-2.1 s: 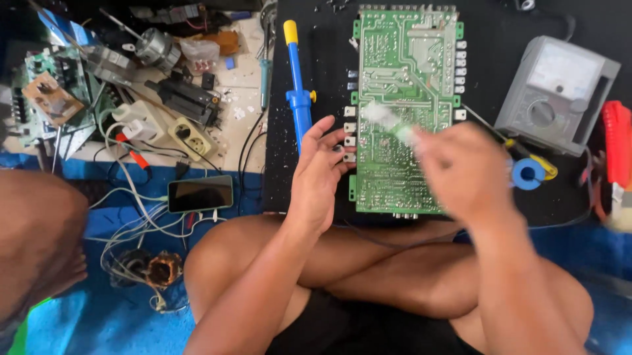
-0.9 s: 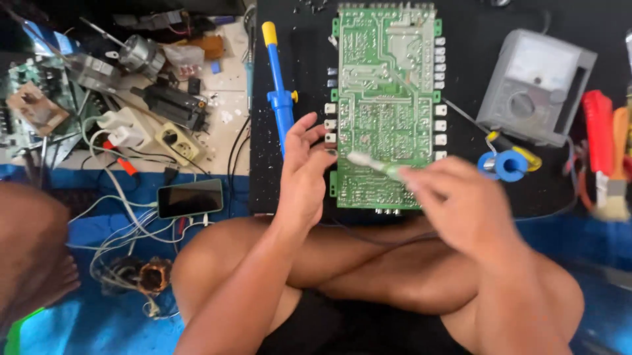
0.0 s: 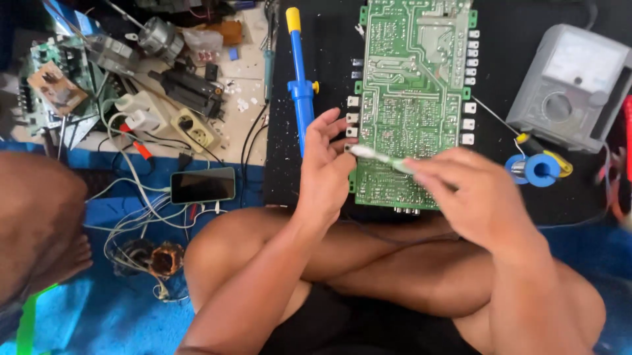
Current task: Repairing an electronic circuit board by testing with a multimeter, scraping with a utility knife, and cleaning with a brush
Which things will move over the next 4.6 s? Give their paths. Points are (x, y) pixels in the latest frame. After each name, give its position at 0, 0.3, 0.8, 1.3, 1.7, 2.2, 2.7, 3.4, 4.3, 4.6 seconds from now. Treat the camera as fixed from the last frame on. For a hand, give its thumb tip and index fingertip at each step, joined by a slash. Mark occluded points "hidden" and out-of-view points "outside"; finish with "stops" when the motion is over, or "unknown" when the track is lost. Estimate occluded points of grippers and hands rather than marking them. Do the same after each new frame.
white and green toothbrush: (403, 166) (432, 176) (463, 175) (466, 155) (423, 166) (568, 95) (607, 30) stops
red utility knife: (629, 133) (629, 133) (629, 133) (629, 133) (629, 133) (629, 133) (629, 133) outside (446, 172) (455, 173)
green circuit board: (411, 102) (406, 104) (402, 106) (404, 107) (404, 102) (393, 95) (380, 72) (394, 73) (396, 92) (396, 92)
left hand: (350, 160)/(338, 114) (351, 161)/(330, 115) (358, 163)/(334, 118) (358, 162)/(337, 117) (354, 162)/(338, 116) (349, 157)/(338, 113) (371, 149)/(327, 103) (366, 153)/(333, 112) (409, 141)/(413, 124) (411, 143)/(410, 133)
right hand: (423, 180)/(407, 166) (451, 192)/(436, 174) (486, 191)/(474, 176) (482, 172)/(481, 155) (442, 181)/(434, 173) (570, 128)/(585, 102) (617, 120)/outside outside (430, 165)/(428, 145) (433, 175)/(437, 161)

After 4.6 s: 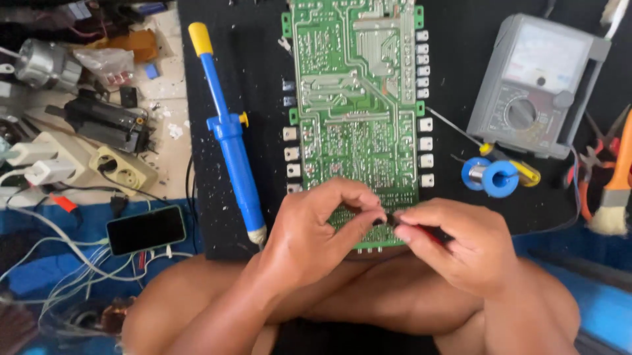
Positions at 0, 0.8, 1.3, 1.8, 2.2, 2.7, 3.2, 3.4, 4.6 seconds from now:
red utility knife: (427, 235) (454, 236) (461, 254) (452, 234) (438, 237) (439, 232) (431, 230) stops
green circuit board: (357, 118) (357, 118) (360, 125) (350, 133) (354, 135) (364, 127) (363, 132) stops
left hand: (374, 218)/(372, 206) (351, 222)/(358, 193) (307, 182)/(279, 145) (368, 274)/(365, 250) (355, 265)/(363, 245) (372, 259)/(377, 239) stops
right hand: (402, 235)/(406, 219) (424, 227)/(431, 216) (446, 219)/(447, 208) (436, 226)/(442, 218) (409, 218)/(415, 210) (413, 210)/(414, 205) (414, 214)/(408, 204) (412, 215)/(405, 207) (404, 207)/(409, 211)

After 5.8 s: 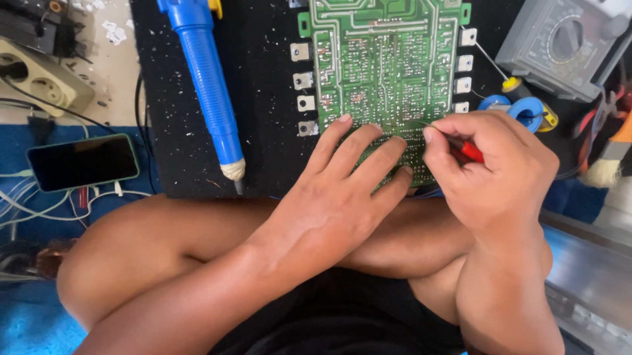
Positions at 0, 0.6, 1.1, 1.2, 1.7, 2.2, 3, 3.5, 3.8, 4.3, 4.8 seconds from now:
red utility knife: (472, 151) (468, 190) (452, 204) (448, 204) (437, 178) (437, 173) (428, 175) (420, 164) (444, 168) (445, 169) (435, 172)
green circuit board: (383, 35) (375, 46) (383, 29) stops
left hand: (387, 194)/(400, 169) (362, 203)/(373, 184) (399, 177)/(404, 138) (409, 175)/(414, 127) (371, 136)/(360, 100) (368, 113)/(356, 84) (366, 114)/(372, 81) (361, 130)/(359, 77) (336, 107)/(346, 76) (360, 106)/(355, 85) (368, 101)/(367, 88)
right hand: (437, 132)/(444, 128) (465, 157)/(475, 140) (443, 174)/(448, 157) (438, 175)/(437, 160) (433, 197)/(421, 166) (435, 184)/(423, 164) (433, 183)/(423, 161) (411, 182)/(414, 148) (430, 179)/(432, 157) (437, 174)/(434, 151) (426, 179)/(425, 157)

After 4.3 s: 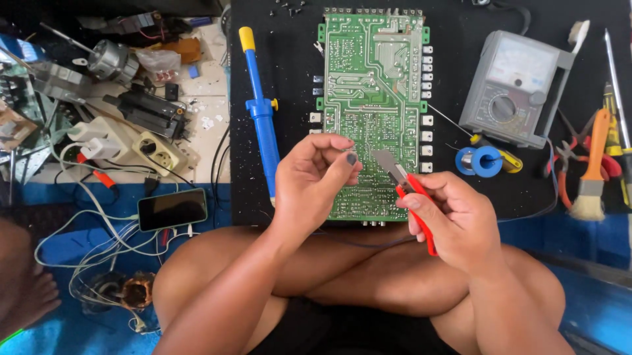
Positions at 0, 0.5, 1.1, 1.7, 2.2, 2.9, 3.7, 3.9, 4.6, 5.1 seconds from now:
green circuit board: (372, 113) (372, 113) (372, 113) (372, 113) (372, 113) (358, 119) stops
left hand: (350, 157)/(347, 146) (353, 153)/(354, 147) (359, 156)/(359, 150) (361, 157)/(363, 151) (372, 178)/(367, 153) (352, 184)/(350, 177) (355, 205)/(353, 174) stops
right hand: (406, 197)/(404, 183) (400, 202)/(398, 188) (405, 205)/(405, 192) (412, 207)/(413, 190) (398, 206)/(401, 189) (410, 198)/(400, 179) (390, 189)/(380, 172) (390, 187)/(381, 171) (389, 190)/(379, 173) (393, 191)/(380, 174)

